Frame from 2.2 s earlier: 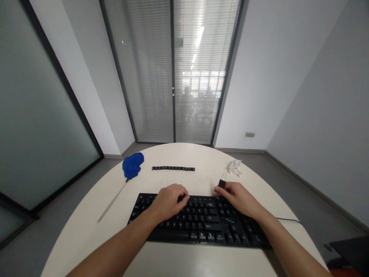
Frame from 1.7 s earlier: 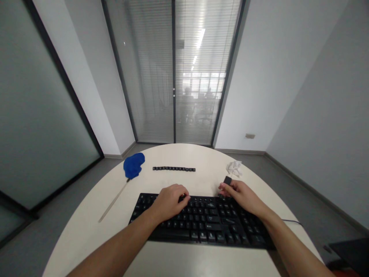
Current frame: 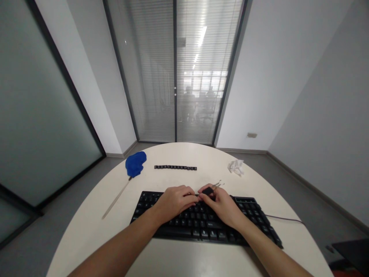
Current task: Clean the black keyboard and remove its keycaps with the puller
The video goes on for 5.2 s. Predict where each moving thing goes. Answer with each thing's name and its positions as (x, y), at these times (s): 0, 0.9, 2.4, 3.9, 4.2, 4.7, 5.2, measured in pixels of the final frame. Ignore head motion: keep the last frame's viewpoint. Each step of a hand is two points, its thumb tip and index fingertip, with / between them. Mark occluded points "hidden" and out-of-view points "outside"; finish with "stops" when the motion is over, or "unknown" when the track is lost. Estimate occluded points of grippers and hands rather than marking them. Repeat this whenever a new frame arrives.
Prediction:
black wire keycap puller: (208, 191) hidden hidden (232, 187) (229, 187) (229, 185) (230, 178)
black keycap: hidden (194, 192) (203, 169) stops
left hand: (195, 202)/(198, 202) (194, 197)/(193, 193) stops
right hand: (200, 194)/(199, 195) (203, 192)/(198, 191) (207, 170)/(205, 168) (227, 176)/(226, 183) (221, 181)/(220, 183) (225, 189)/(226, 192) (227, 183)/(229, 188)

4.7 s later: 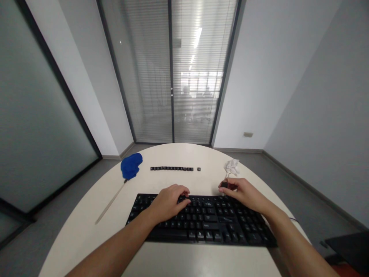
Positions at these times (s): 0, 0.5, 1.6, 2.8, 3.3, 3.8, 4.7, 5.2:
black wire keycap puller: (224, 185) (225, 178) (204, 192) (204, 188) (204, 188) (201, 190) stops
left hand: (188, 200)/(189, 195) (188, 201)/(189, 196) (191, 207)/(192, 201) (192, 204)/(194, 200) (189, 200)/(193, 200) (189, 203)/(192, 197) (191, 204)/(195, 200) (192, 205)/(194, 201)
right hand: (220, 189)/(222, 192) (222, 184)/(224, 188) (196, 197)/(193, 195) (197, 190)/(196, 196) (196, 192)/(196, 197) (196, 194)/(190, 194) (195, 194)/(194, 197) (194, 195)/(191, 195)

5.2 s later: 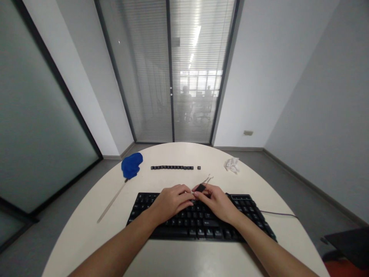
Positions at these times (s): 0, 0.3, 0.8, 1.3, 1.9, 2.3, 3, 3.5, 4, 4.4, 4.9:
black wire keycap puller: (201, 188) (200, 188) (206, 189) (198, 195) (215, 182) (212, 173) (207, 166) (207, 167) (209, 166) (209, 166) (216, 160)
black keycap: hidden hidden (190, 194) (191, 195) (208, 185) (207, 176) (203, 168) stops
left hand: (192, 203)/(195, 199) (193, 204)/(195, 200) (191, 199)/(189, 195) (190, 199)/(188, 193) (190, 201)/(190, 198) stops
right hand: (194, 193)/(191, 193) (194, 194)/(191, 192) (198, 188)/(200, 194) (195, 198)/(190, 194) (211, 185)/(209, 184) (211, 177)/(209, 176) (206, 169)/(206, 167) (205, 169)/(205, 166) (207, 168)/(207, 166) (206, 168)/(205, 167) (210, 157)/(208, 161)

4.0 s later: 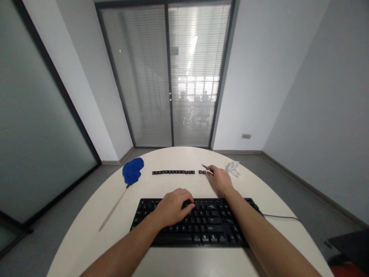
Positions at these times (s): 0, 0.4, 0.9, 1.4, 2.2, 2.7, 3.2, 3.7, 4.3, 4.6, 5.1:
black wire keycap puller: (210, 170) (210, 170) (217, 164) (241, 183) (235, 187) (234, 185) (230, 185) (214, 199) stops
black keycap: hidden hidden hidden hidden hidden hidden (219, 198) (199, 202) (196, 203) stops
right hand: (209, 172)/(208, 170) (207, 172)/(206, 171) (211, 161)/(209, 165) (228, 180)/(232, 189) (225, 187)/(226, 194) (226, 186)/(226, 195) (221, 185)/(215, 190) (203, 201)/(198, 195) (201, 204)/(195, 200) (201, 203)/(196, 200) (201, 201)/(199, 203)

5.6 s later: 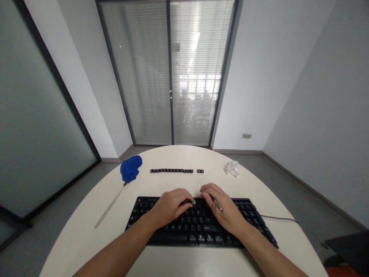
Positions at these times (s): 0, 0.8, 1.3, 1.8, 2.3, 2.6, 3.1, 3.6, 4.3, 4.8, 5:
black keyboard: (197, 221) (197, 221) (197, 221) (197, 221) (197, 221) (197, 221) (197, 221) (196, 221) (233, 218) stops
black wire keycap puller: (212, 199) (213, 197) (217, 176) (212, 170) (211, 171) (212, 172) (227, 161) (201, 205) (229, 198) (194, 196) (188, 189)
black keycap: (193, 202) (202, 191) (210, 178) (207, 172) stops
left hand: (191, 205)/(193, 204) (188, 205)/(192, 199) (188, 205)/(192, 200) (188, 204)/(192, 201) (187, 205)/(192, 200) (188, 205)/(193, 201) (188, 205)/(192, 202) (180, 197)/(187, 195) (180, 198)/(184, 197) (191, 196)/(193, 198) (184, 185)/(183, 187)
right hand: (204, 194)/(200, 200) (204, 193)/(200, 190) (212, 179)/(210, 179) (209, 173)/(208, 171) (208, 173)/(206, 170) (208, 173)/(206, 169) (217, 154)/(214, 161) (190, 201)/(189, 197) (218, 203)/(224, 198) (191, 204)/(188, 192) (191, 199)/(187, 195)

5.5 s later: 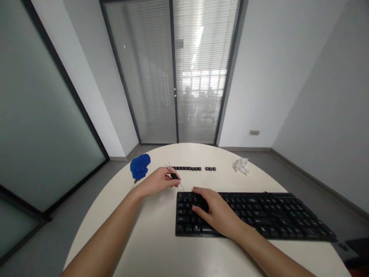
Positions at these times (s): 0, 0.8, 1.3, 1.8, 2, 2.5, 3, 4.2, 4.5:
black wire keycap puller: (174, 176) (179, 190) (175, 183) (182, 190) (179, 185) (177, 184) (179, 177) (201, 184) (203, 187)
black keycap: hidden hidden hidden hidden hidden hidden (187, 193) (196, 196) (194, 195)
left hand: (183, 184)/(182, 182) (183, 197)/(182, 197) (184, 191)/(179, 191) (184, 196)/(181, 196) (183, 191)/(181, 192) (184, 191)/(180, 190) (189, 182)/(184, 182) (198, 194)/(199, 192) (196, 195)/(198, 194)
right hand: (195, 207)/(193, 191) (195, 207)/(191, 198) (195, 207)/(192, 198) (195, 207)/(192, 198) (195, 207)/(192, 198) (196, 207)/(192, 198) (196, 205)/(192, 194) (200, 192)/(199, 194) (200, 193)/(200, 187)

